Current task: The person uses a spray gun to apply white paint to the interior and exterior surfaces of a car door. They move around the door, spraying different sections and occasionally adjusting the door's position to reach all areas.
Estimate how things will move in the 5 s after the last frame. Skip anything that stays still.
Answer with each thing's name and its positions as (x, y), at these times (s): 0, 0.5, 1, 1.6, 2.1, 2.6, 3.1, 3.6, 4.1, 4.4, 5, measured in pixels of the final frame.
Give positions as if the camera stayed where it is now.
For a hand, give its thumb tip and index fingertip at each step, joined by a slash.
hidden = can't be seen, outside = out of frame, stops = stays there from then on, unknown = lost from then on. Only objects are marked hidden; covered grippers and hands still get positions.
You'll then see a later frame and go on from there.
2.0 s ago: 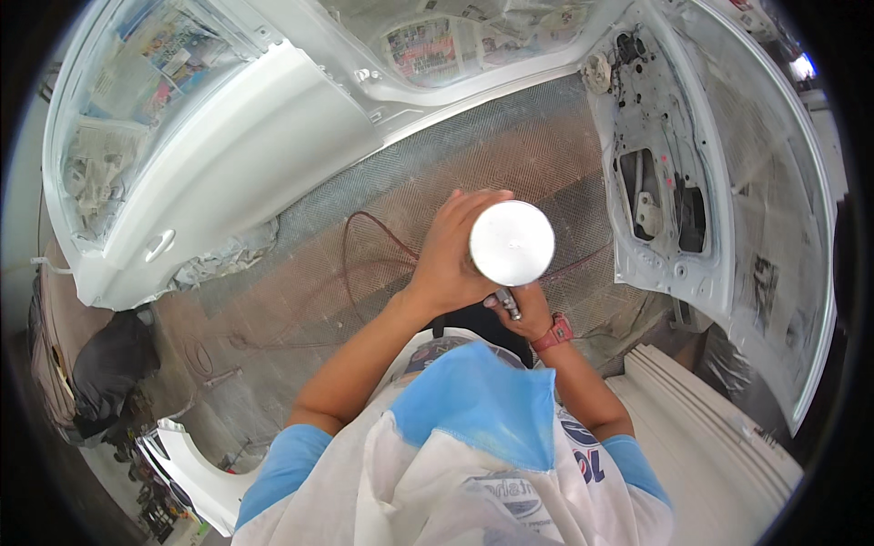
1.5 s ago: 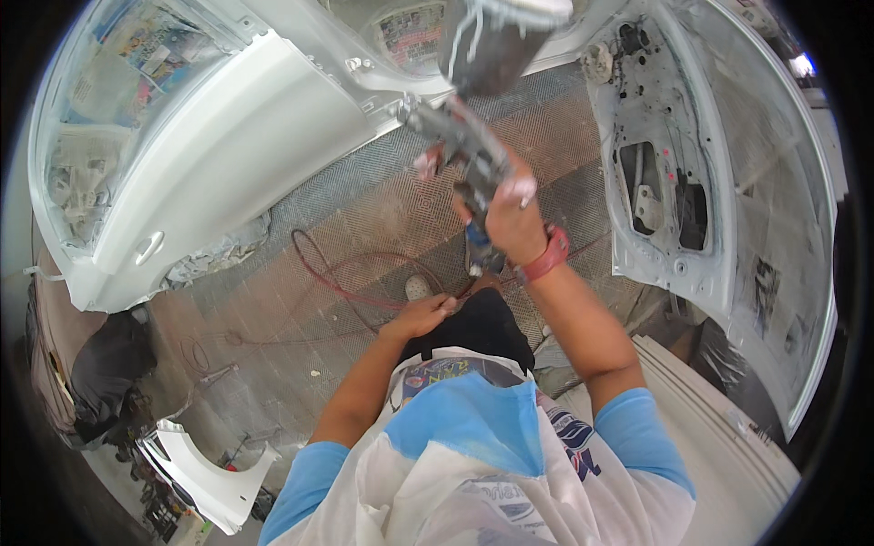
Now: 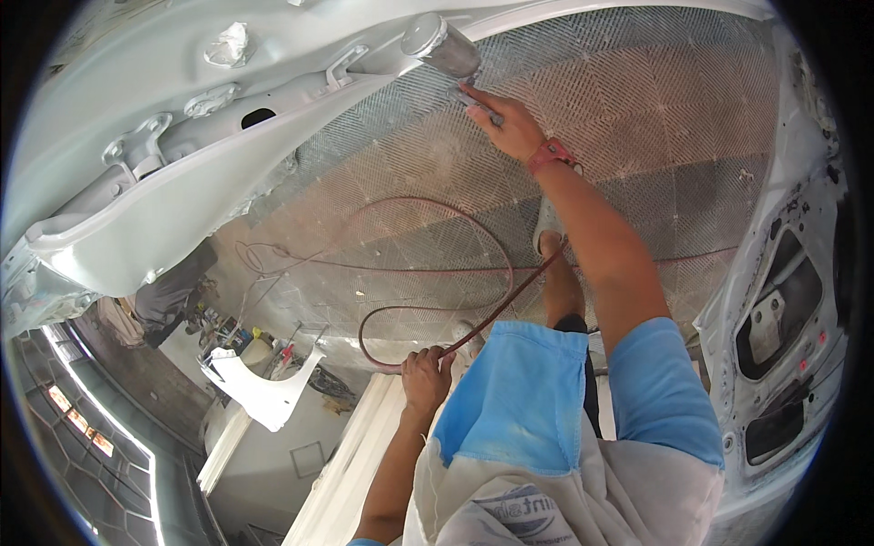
metal spray gun with paint cup: (457, 79) (462, 341) outside (581, 538) (603, 531) (606, 528) (620, 522) (626, 521) (637, 529) (649, 520) (674, 495)
red air hose: (471, 334) (415, 327) (489, 387) outside stops
left hand: (451, 356)/(440, 357) (413, 353)/(402, 336) (418, 370)/(412, 346) unknown
right hand: (467, 111)/(459, 89) (486, 400)/(476, 341) outside (554, 537)/(577, 533) (580, 530)/(601, 528) (584, 528)/(609, 521) (600, 522)/(621, 510) (608, 521)/(627, 511) (619, 527)/(640, 521) (627, 519)/(650, 510) (651, 491)/(671, 486)

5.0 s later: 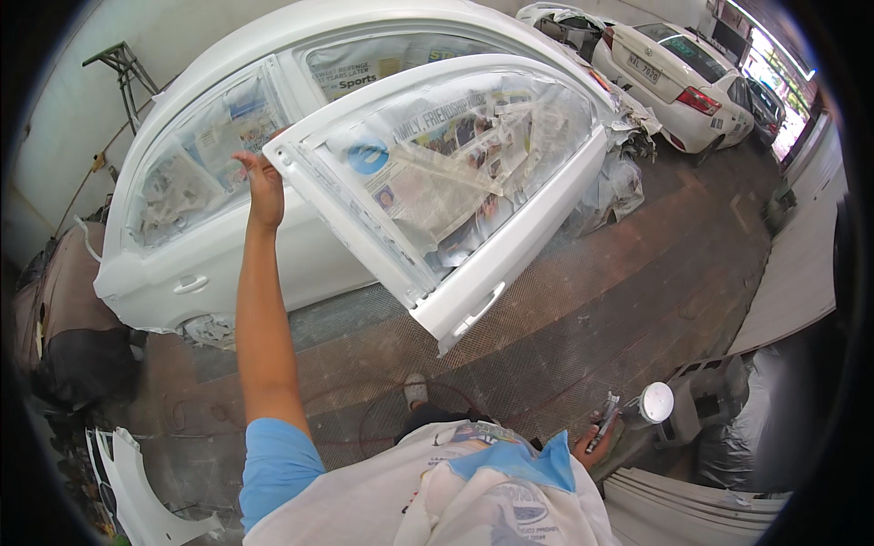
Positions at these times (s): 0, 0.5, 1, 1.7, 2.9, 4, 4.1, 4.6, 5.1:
metal spray gun with paint cup: (624, 412) (611, 412) (599, 428) (584, 427) (416, 466) (321, 530) (301, 531) (249, 514) (199, 487)
red air hose: (366, 416) (366, 416) (366, 416) (424, 473) (269, 505) (168, 447) (161, 447) (172, 478) (162, 449)
white front car door with masked window: (464, 191) (472, 204) (483, 210) (515, 217) stops
white rear car door with masked window: (218, 212) (218, 212) (218, 212) (218, 212) (218, 212) (229, 306) (229, 302) (202, 308) (157, 293)
left hand: (234, 153)/(283, 129) (259, 189)/(325, 165) (308, 139)/(340, 139) (423, 511)/(418, 513) (202, 436)/(207, 429) (138, 284)/(164, 277) (139, 283)/(166, 275) (126, 303)/(154, 296) (108, 332)/(134, 326)
right hand: (596, 429)/(611, 413) (583, 425)/(602, 409) (571, 436)/(590, 425) (574, 460)/(582, 423) (411, 481)/(412, 459) (298, 530)/(328, 529) (279, 532)/(307, 529) (229, 515)/(256, 513) (181, 492)/(202, 487)

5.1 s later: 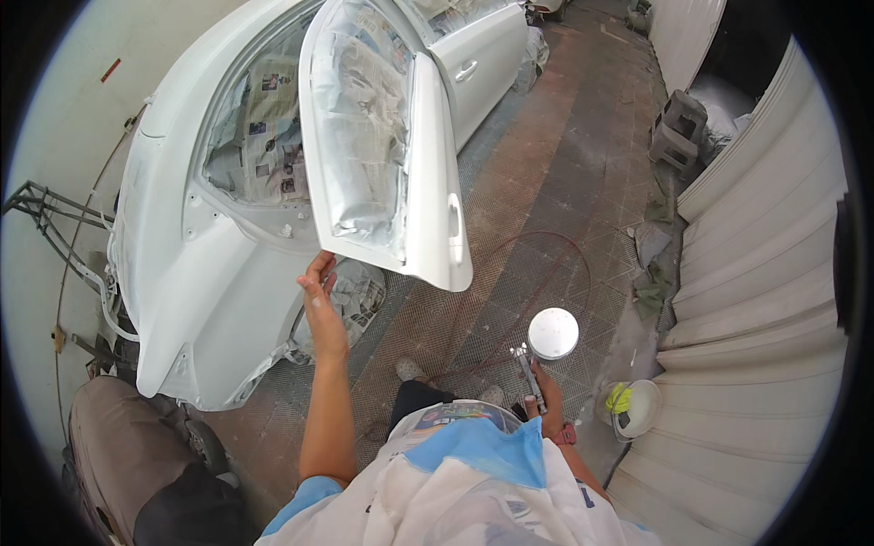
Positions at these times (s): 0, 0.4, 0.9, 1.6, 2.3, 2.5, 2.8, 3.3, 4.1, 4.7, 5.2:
metal spray gun with paint cup: (537, 358) (495, 380) (418, 336) (281, 170) (237, 140) (227, 152) (214, 150) (204, 129) (200, 182) (230, 190) (219, 180)
red air hose: (478, 366) (439, 381) hidden hidden hidden hidden (253, 219) (258, 204) (266, 200) (299, 193) (338, 249)
white rear car door with masked window: (396, 150) (391, 152) (445, 149) (454, 112) (380, 81) stops
left hand: (295, 278)/(324, 250) (286, 179)/(313, 158) (423, 175)/(410, 134) (484, 158)/(489, 104) (279, 156)/(273, 151) (256, 199)/(259, 197) (261, 196)/(265, 192) (249, 164)/(254, 163) (255, 202)/(258, 199) (316, 304)/(324, 316) (344, 247)/(334, 244)
right hand: (524, 397)/(531, 364) (481, 418)/(491, 384) (431, 374)/(425, 344) (289, 177)/(288, 175) (250, 139)/(240, 144) (238, 148)/(229, 154) (222, 148)/(217, 151) (204, 125)/(204, 133) (202, 174)/(201, 182) (243, 184)/(238, 188) (231, 177)/(223, 179)

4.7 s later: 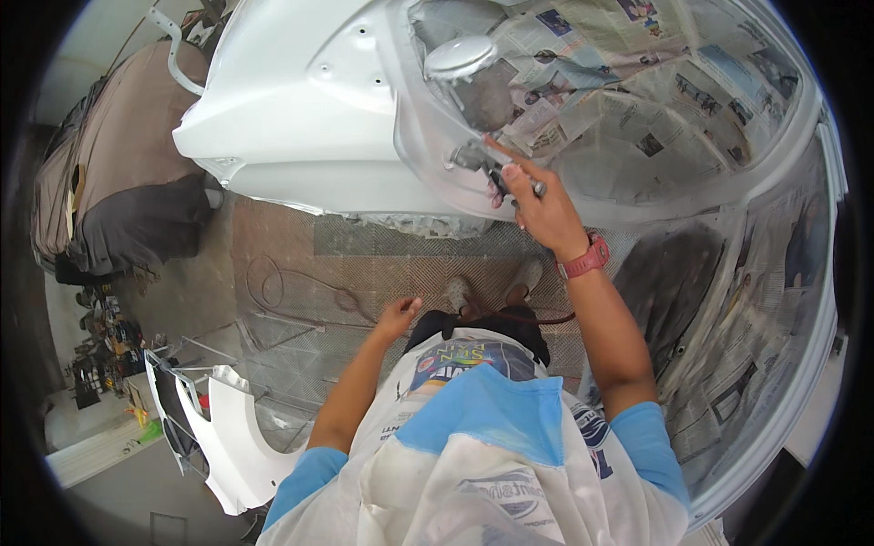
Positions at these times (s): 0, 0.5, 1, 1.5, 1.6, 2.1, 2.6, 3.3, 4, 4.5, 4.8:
metal spray gun with paint cup: (478, 136) (477, 112) (652, 76) (498, 62) (544, 55) (761, 100) (763, 109) (768, 116) (802, 158) hidden hidden
red air hose: (546, 321) (501, 297) (482, 258) (460, 274) (470, 260) (582, 195) (595, 229) (680, 229) (658, 215) (663, 214) (668, 209)
white rear car door with masked window: (737, 307) (737, 307) (737, 307) (737, 307) (737, 307) (737, 307) (737, 307) (777, 285) (745, 356) (764, 344) (770, 343)
left hand: (423, 299)/(418, 302) (507, 314)/(505, 278) (442, 302)/(433, 295) (410, 300)/(403, 296) (421, 292)/(414, 289) (520, 226)/(512, 223) (529, 257)/(522, 251) (739, 408)/(792, 405) (734, 465)/(790, 427) (739, 466)/(784, 434) (746, 473)/(785, 439)
right hand: (505, 167)/(492, 142) (503, 143)/(485, 112) (655, 109)/(630, 78) (512, 104)/(500, 67) (551, 97)/(544, 59) (754, 124)/(762, 97) (763, 138)/(763, 99) (759, 142)/(767, 115) (802, 182)/(790, 177) unknown

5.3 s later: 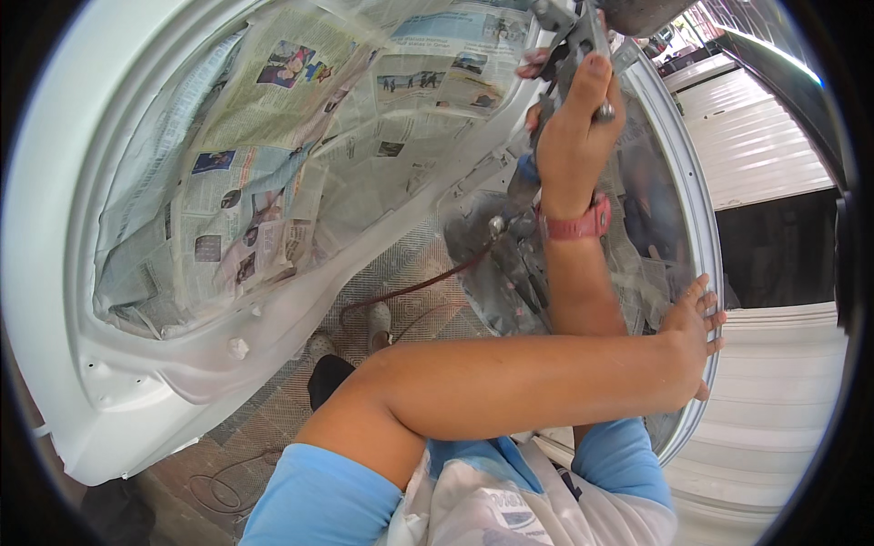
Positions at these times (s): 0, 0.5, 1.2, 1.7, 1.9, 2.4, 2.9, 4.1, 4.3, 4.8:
metal spray gun with paint cup: (584, 41) (599, 4) (581, 11) (574, 21) (581, 23) (526, 122) (504, 161) (421, 300) (387, 310) (343, 396)
red air hose: (417, 287) (433, 228) (431, 211) (421, 264) (436, 250) (409, 301) (403, 323) (388, 390) (369, 414) (398, 447)
white rear car door with masked window: (631, 259) (650, 231) (627, 240) (626, 250) (620, 253) (606, 262) (592, 269) (582, 268) (593, 299) (593, 299)
right hand: (588, 56)/(578, 26) outside (566, 22)/(578, 2) (549, 35)/(576, 19) (545, 39)/(582, 20) (488, 146)/(523, 121) (473, 187)/(503, 163) (445, 348)/(414, 303) (421, 370)/(390, 336) (388, 417)/(353, 390)

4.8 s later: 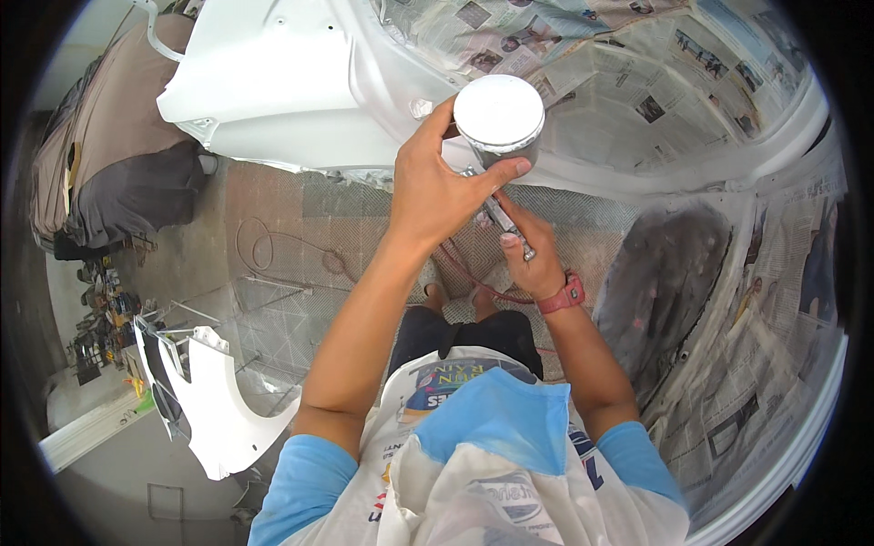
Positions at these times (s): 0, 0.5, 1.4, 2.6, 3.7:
metal spray gun with paint cup: (492, 164) (509, 181) (474, 58) (458, 121) (542, 207)
red air hose: (471, 277) (462, 280) (450, 315) (432, 348) (438, 353)
left hand: (527, 169)/(478, 103) (537, 192)/(500, 112) (417, 320)/(415, 312) (395, 344)/(377, 332) (408, 345)/(385, 332)
right hand: (500, 235)/(495, 190) (495, 232)/(497, 209) (488, 25)/(446, 55) (467, 115)/(437, 142) (535, 207)/(520, 216)

